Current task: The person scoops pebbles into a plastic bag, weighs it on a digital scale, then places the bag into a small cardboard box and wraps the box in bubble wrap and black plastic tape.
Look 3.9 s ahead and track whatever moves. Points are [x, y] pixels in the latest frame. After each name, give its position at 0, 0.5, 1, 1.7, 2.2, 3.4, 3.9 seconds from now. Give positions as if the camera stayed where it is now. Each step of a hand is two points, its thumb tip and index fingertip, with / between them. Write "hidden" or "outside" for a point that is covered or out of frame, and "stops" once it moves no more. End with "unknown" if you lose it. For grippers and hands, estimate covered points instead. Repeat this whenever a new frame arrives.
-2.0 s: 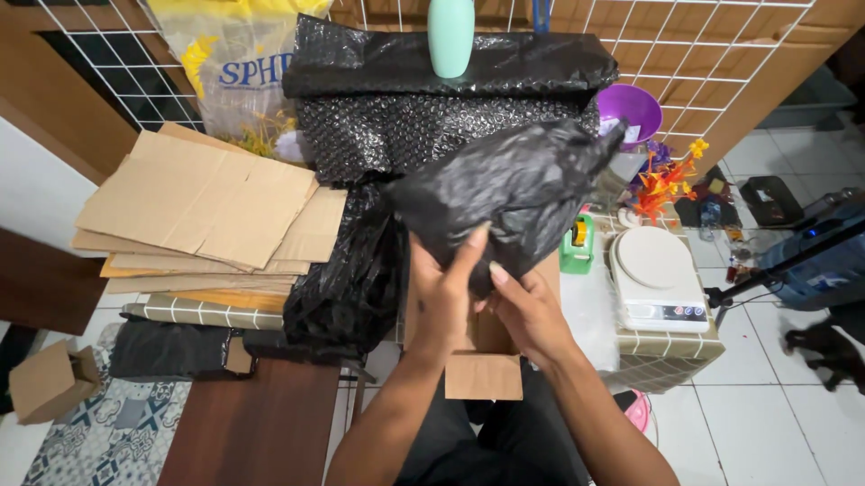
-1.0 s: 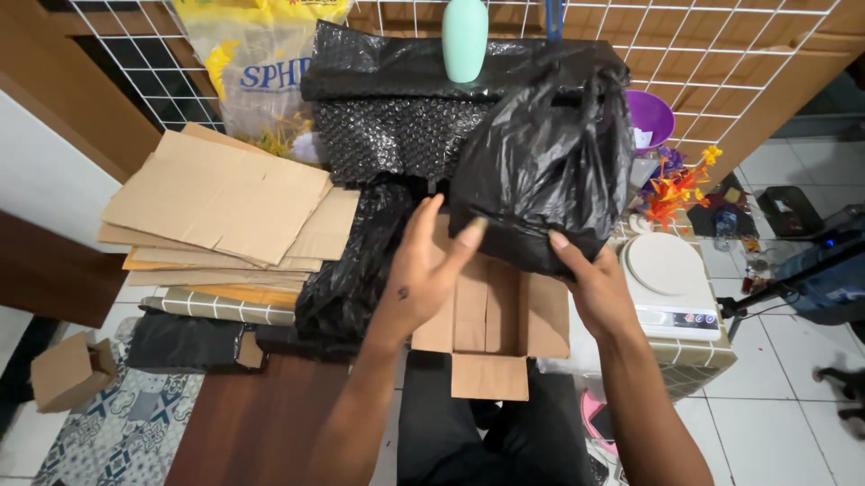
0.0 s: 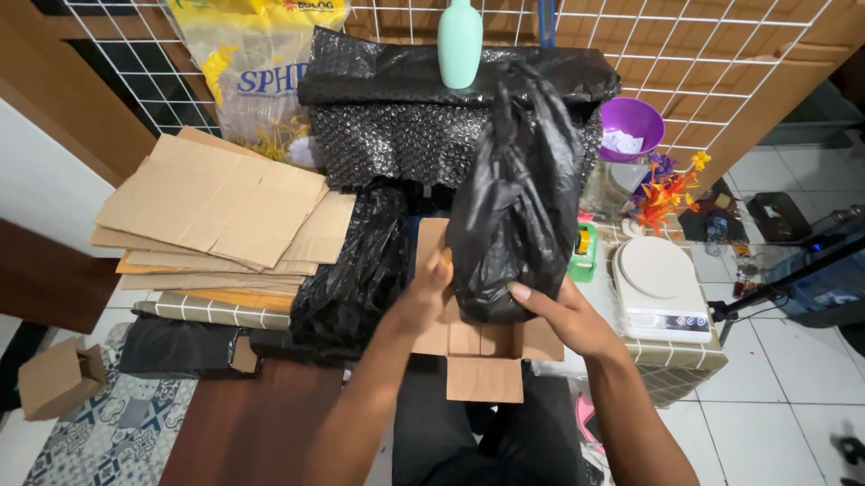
small filled black plastic bag: [514, 209] [488, 239] [487, 247] [499, 311] [525, 244] [508, 272] [501, 292]
left hand: [470, 266]/[482, 215] [519, 182]/[506, 174] [515, 165]/[498, 134] [490, 245]/[516, 228] [521, 295]/[523, 275] [491, 246]/[482, 270] [507, 263]/[494, 283]
right hand: [523, 287]/[510, 250] [498, 313]/[489, 270] [491, 327]/[492, 323] [507, 363]/[492, 317] [541, 239]/[528, 215] [495, 331]/[503, 318] [523, 272]/[504, 216]

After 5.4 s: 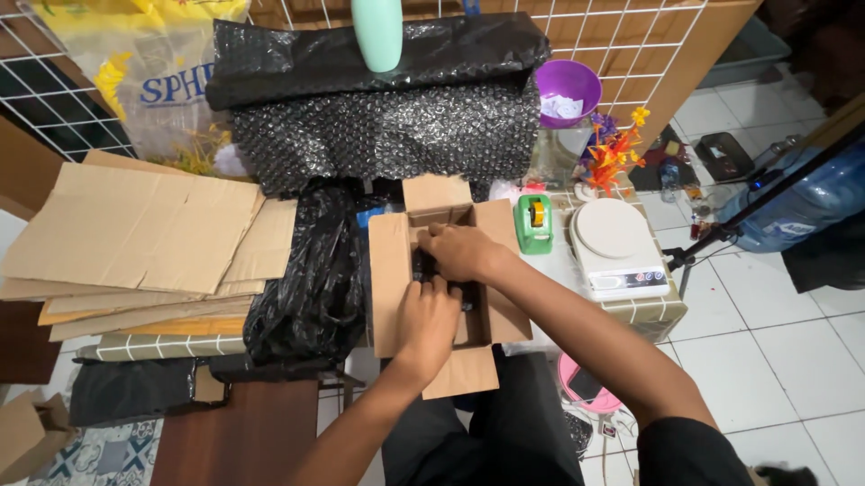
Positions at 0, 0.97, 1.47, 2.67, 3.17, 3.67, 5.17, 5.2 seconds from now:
right hand: [439, 265]/[427, 247] [552, 204]/[548, 189] [530, 213]/[545, 193] [528, 218]/[543, 190] [583, 127]/[577, 128] [545, 119]/[559, 110] [436, 272]/[430, 277] [435, 272]/[431, 276]

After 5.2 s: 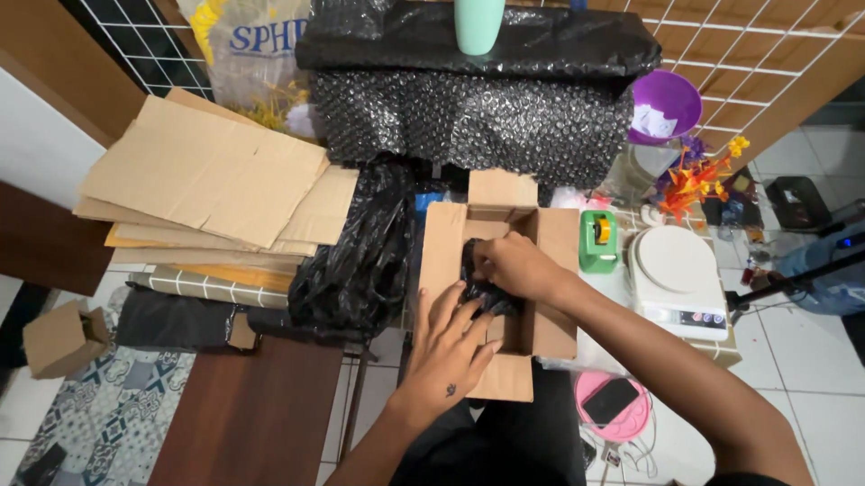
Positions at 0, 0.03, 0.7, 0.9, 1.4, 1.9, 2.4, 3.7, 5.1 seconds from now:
left hand: [497, 342]/[491, 317] [497, 342]/[490, 318] [503, 336]/[488, 304] [511, 335]/[487, 304] [510, 326]/[495, 296] [391, 285]/[378, 259] [386, 274]/[369, 251] [462, 283]/[452, 237] [513, 247]/[517, 233]
right hand: [485, 270]/[478, 273] [484, 269]/[479, 272] [491, 270]/[482, 272] [490, 275]/[473, 267] [520, 252]/[521, 244] [486, 266]/[487, 242] [515, 243]/[515, 217] [543, 218]/[529, 222] [512, 285]/[522, 248]

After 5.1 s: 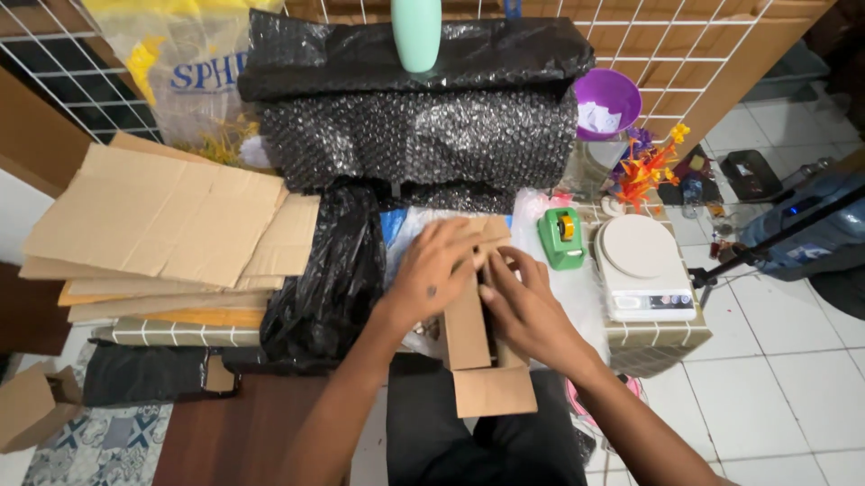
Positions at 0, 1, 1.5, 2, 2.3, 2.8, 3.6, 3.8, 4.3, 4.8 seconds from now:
small cardboard box: [482, 304] [473, 294] [467, 289] [465, 292] [471, 273] [462, 278] [463, 288] stops
black bubble wrap sheet: [419, 81] [419, 81] [419, 81] [419, 81] [419, 81] [419, 81] [419, 81] [419, 81] [409, 98] [356, 122]
left hand: [479, 258]/[482, 243] [482, 376]/[485, 362] [490, 368]/[467, 301] [479, 371]/[429, 307] [423, 327]/[402, 291] [418, 290]/[393, 250] [429, 295]/[416, 260] [448, 302]/[439, 268] [442, 296]/[435, 266] [418, 253]/[353, 213]
right hand: [482, 296]/[488, 257] [515, 336]/[508, 292] [489, 318]/[488, 294] [473, 238]/[481, 220] [540, 235]/[556, 239] [531, 265]/[530, 236] [503, 251]/[511, 221] [485, 179]/[492, 157] [456, 122]/[451, 115] [524, 86]/[515, 75]

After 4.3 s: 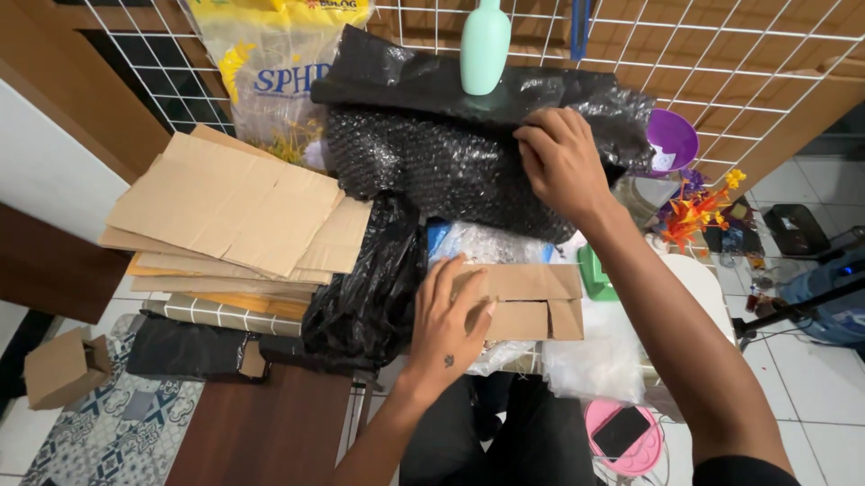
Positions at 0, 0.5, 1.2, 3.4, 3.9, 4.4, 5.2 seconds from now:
black bubble wrap sheet: [480, 115] [437, 131] [393, 207] [460, 237] [467, 243] [458, 236] [467, 219]
left hand: [490, 304]/[485, 275] [473, 260]/[413, 216] [420, 322]/[419, 298] unknown
right hand: [522, 142]/[517, 135] [599, 113]/[593, 102] [581, 162]/[578, 125] [429, 82]/[446, 87] [466, 75]/[482, 75] [648, 245]/[655, 241] [564, 388]/[564, 329]

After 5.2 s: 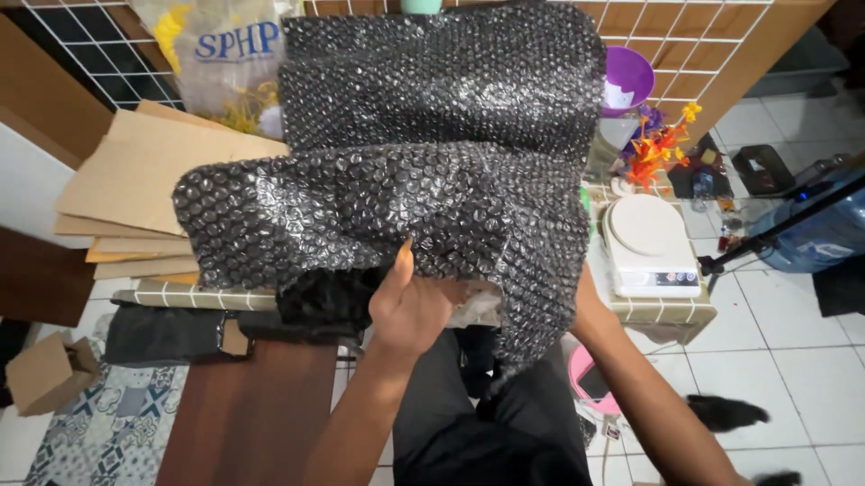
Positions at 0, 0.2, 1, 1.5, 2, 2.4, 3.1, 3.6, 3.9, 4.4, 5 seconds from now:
small cardboard box: hidden hidden [767, 348] [485, 245] [440, 244] [447, 236] [455, 223] hidden hidden hidden hidden
black bubble wrap sheet: [432, 175] [426, 174] [436, 222] [446, 215] [447, 193] [449, 186] [446, 148] [447, 157] [449, 154] [451, 151] [455, 150]
left hand: [408, 263]/[433, 232] [411, 259]/[425, 258] [432, 384]/[451, 374] [462, 389]/[471, 384] [455, 391]/[459, 378] [464, 388]/[470, 378] [461, 274]/[445, 270] [341, 217]/[308, 195] [308, 190]/[312, 189] [382, 200]/[378, 183] [431, 202]/[423, 201]
right hand: [544, 338]/[540, 281] [543, 324]/[536, 268] [774, 401]/[798, 332] [525, 303]/[540, 226] [465, 289]/[471, 226] [469, 284]/[475, 222] [547, 272]/[527, 251] [523, 212]/[522, 204] [527, 206]/[524, 199] [530, 206]/[531, 200] [443, 188]/[450, 183]

